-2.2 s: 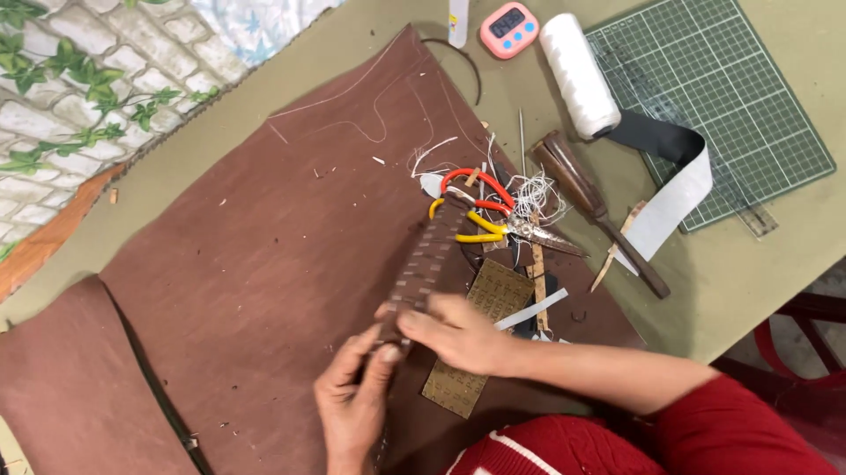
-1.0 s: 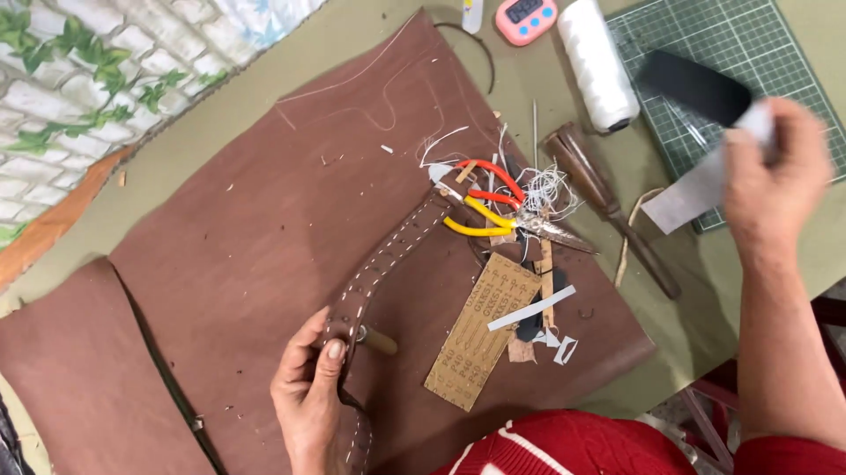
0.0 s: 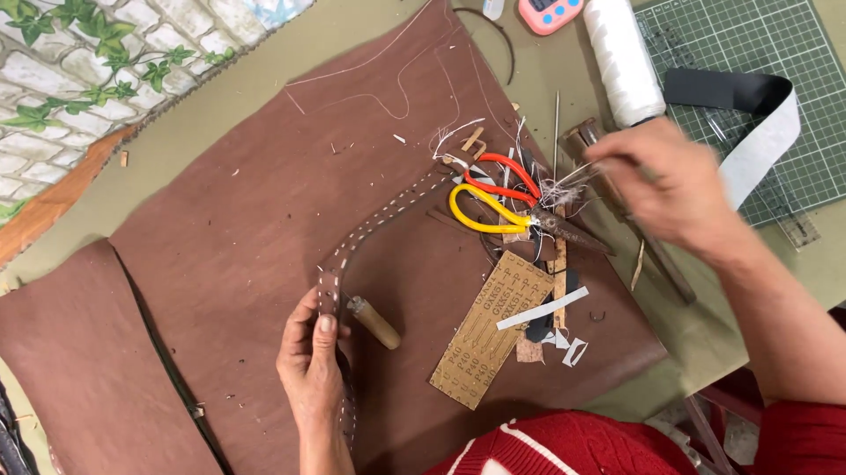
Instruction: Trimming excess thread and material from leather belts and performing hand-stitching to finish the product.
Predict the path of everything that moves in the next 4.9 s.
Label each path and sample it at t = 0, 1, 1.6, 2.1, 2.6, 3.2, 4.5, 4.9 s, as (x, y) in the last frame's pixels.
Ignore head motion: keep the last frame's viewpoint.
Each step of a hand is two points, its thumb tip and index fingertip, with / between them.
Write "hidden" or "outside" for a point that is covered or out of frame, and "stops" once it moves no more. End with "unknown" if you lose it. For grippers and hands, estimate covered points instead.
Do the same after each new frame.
brown stitched leather belt: (330, 280) (325, 276) (331, 282) (359, 288) (336, 267) (337, 264) (339, 291) (339, 291)
white thread spool: (624, 59) (624, 59) (624, 59) (624, 59) (624, 59) (633, 79) (595, 142) (665, 120)
tangle of white thread scraps: (562, 191) (568, 200) (564, 212) (545, 234) (581, 214) stops
wooden-handled awl: (374, 323) (369, 321) (362, 337) (351, 365) (362, 339) (384, 345) stops
length of white thread: hidden hidden hidden hidden hidden hidden (511, 184) (554, 128)
left hand: (325, 317)/(319, 292) (331, 313)/(317, 290) (310, 295)/(322, 275) (369, 299)/(362, 282) (338, 294)/(333, 273) (345, 301)/(331, 274) (468, 228)/(476, 231) (524, 147)/(524, 163)
right hand: (601, 164)/(590, 156) (541, 255)/(527, 252) (570, 207)/(560, 189) (506, 198)/(498, 185) (608, 166)/(615, 140) (648, 102)/(648, 67) (607, 174)/(636, 144) (610, 173)/(613, 158)

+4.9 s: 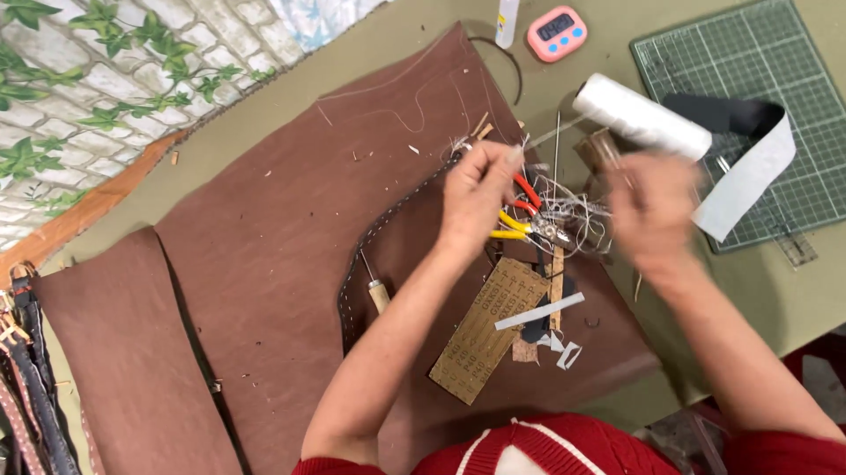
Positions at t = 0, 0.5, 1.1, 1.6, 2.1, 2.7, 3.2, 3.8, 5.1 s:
red and yellow scissors: (535, 227) (505, 220) (590, 259) (521, 286) (616, 253) (631, 188) (636, 194) (636, 197) (549, 232)
length of white thread: (545, 136) (513, 126) (552, 181) (537, 181) (520, 179) (521, 179) (518, 174) (513, 178) (426, 300)
left hand: (518, 152)/(518, 166) (471, 143)/(475, 154) (518, 223)/(522, 232) (495, 228)/(503, 236) (467, 226)/(475, 228) (465, 229)/(472, 233) (456, 229)/(463, 230) (456, 230)/(464, 232) (415, 299)/(414, 298)
right hand: (602, 181)/(604, 167) (496, 223)/(487, 176) (604, 295)/(622, 261) (527, 319)/(520, 285) (645, 281)/(601, 263) (664, 179)/(628, 207) (674, 194)/(635, 235) (671, 203)/(632, 230) (449, 300)/(428, 291)

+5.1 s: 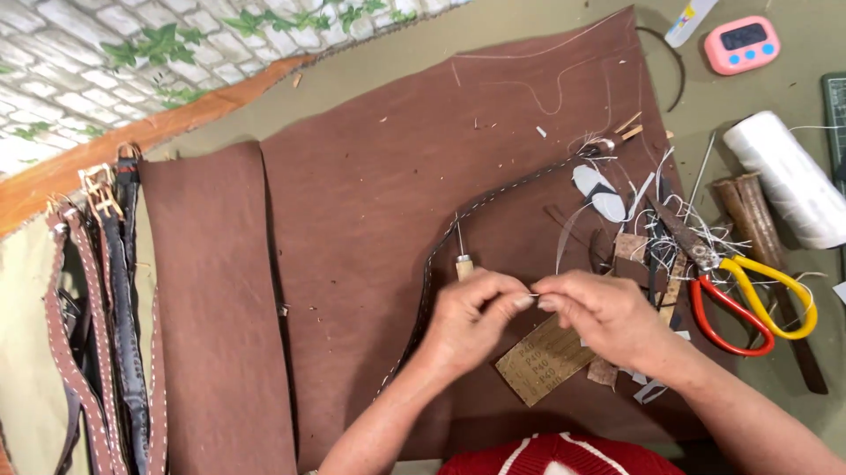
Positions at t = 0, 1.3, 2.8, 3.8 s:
brown stitched leather belt: (432, 257) (530, 295) (530, 305) (524, 288)
length of white thread: (533, 296) (541, 311) (530, 300) (521, 311)
left hand: (525, 292)/(524, 290) (531, 318)/(530, 295) (535, 315)/(531, 296) (515, 291)/(512, 283)
right hand: (553, 303)/(533, 287) (566, 308)/(544, 293) (543, 278)/(526, 278) (515, 345)/(522, 346)

